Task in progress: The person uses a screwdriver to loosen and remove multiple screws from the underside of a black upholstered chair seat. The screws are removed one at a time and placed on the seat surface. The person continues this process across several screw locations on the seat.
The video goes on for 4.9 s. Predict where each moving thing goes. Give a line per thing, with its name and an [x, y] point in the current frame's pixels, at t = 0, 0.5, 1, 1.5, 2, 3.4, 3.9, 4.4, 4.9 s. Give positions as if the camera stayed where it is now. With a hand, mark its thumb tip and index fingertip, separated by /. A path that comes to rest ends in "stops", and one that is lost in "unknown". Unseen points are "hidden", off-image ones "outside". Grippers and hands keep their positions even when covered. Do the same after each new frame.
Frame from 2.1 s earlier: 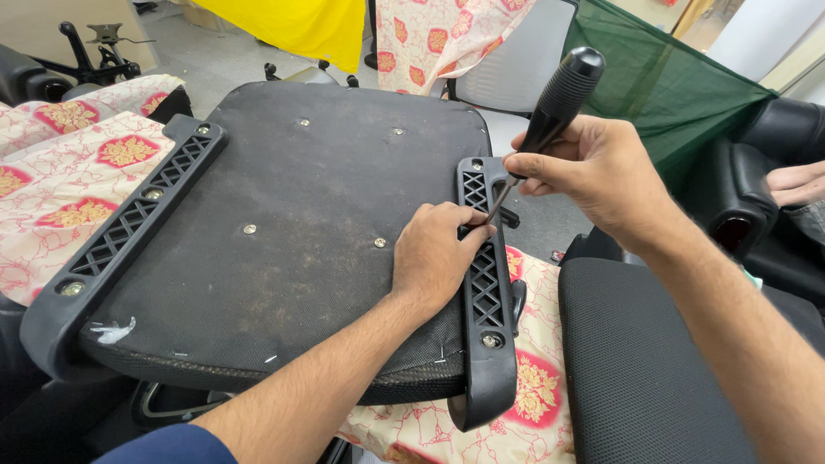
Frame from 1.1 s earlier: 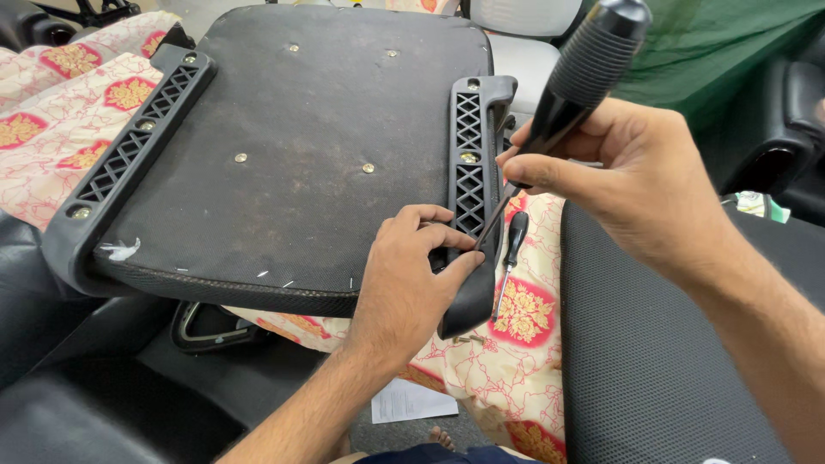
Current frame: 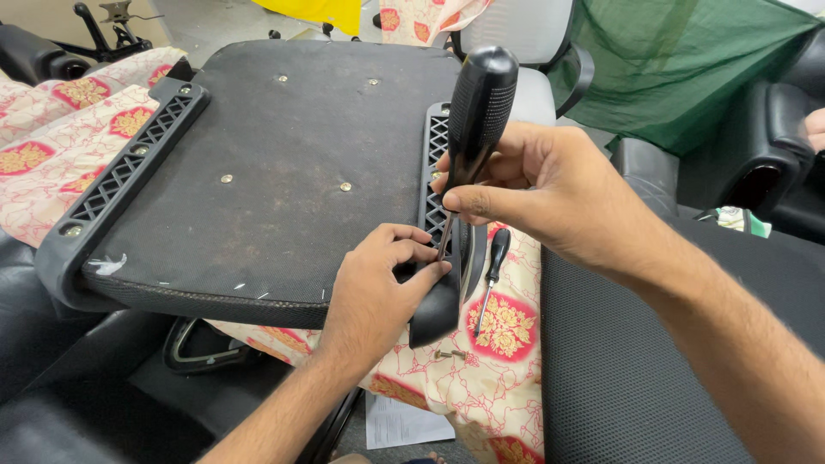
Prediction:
large black-handled screwdriver: [469, 144] [476, 145] [472, 138] [485, 141] [487, 138] [487, 138] [486, 138] [477, 142] [512, 144]
left hand: [442, 269]/[435, 262] [440, 272]/[435, 265] [440, 266]/[437, 258] [447, 265]/[441, 257] [446, 263]/[441, 254] [449, 260]/[443, 250] [453, 253]/[445, 244] [455, 251]/[444, 239] [376, 293]/[379, 289]
right hand: [457, 204]/[440, 174] [461, 200]/[453, 170] [456, 193]/[452, 162] [461, 195]/[461, 170] [462, 192]/[461, 164] [461, 189]/[462, 161] [459, 184]/[460, 156] [452, 189]/[462, 172] [474, 183]/[483, 157]

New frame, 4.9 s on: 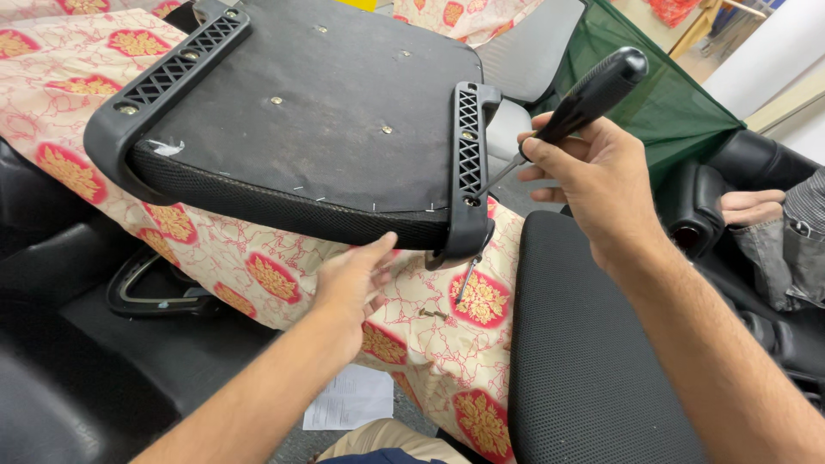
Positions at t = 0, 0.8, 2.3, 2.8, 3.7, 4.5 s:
large black-handled screwdriver: [567, 119] [548, 104] [564, 113] [530, 100] [567, 84] [480, 173]
left hand: [399, 237]/[392, 242] [378, 195]/[386, 221] [471, 218]/[458, 210] [470, 215]/[461, 207] [487, 180]/[477, 168] [457, 208]/[444, 192]
right hand: [530, 142]/[536, 128] [507, 130]/[527, 123] [515, 135]/[513, 131] [502, 139]/[507, 130] [520, 110]/[518, 107] [490, 181]/[474, 196]

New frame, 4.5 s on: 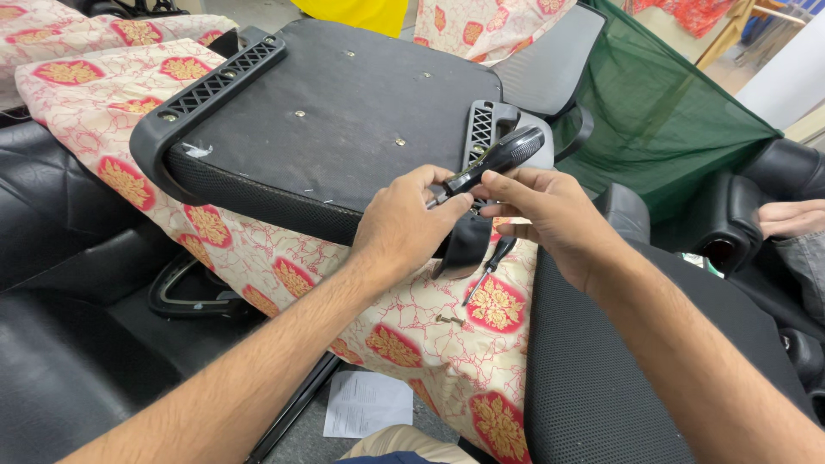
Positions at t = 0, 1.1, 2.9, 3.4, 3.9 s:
large black-handled screwdriver: [483, 170] [546, 103] [535, 113] [376, 131] [279, 161]
left hand: [463, 202]/[452, 189] [473, 206]/[471, 207] [529, 160]/[517, 139] [404, 164]/[408, 152] [312, 206]/[322, 192]
right hand: [492, 176]/[480, 192] [531, 122]/[531, 114] [511, 133]/[518, 139] unknown

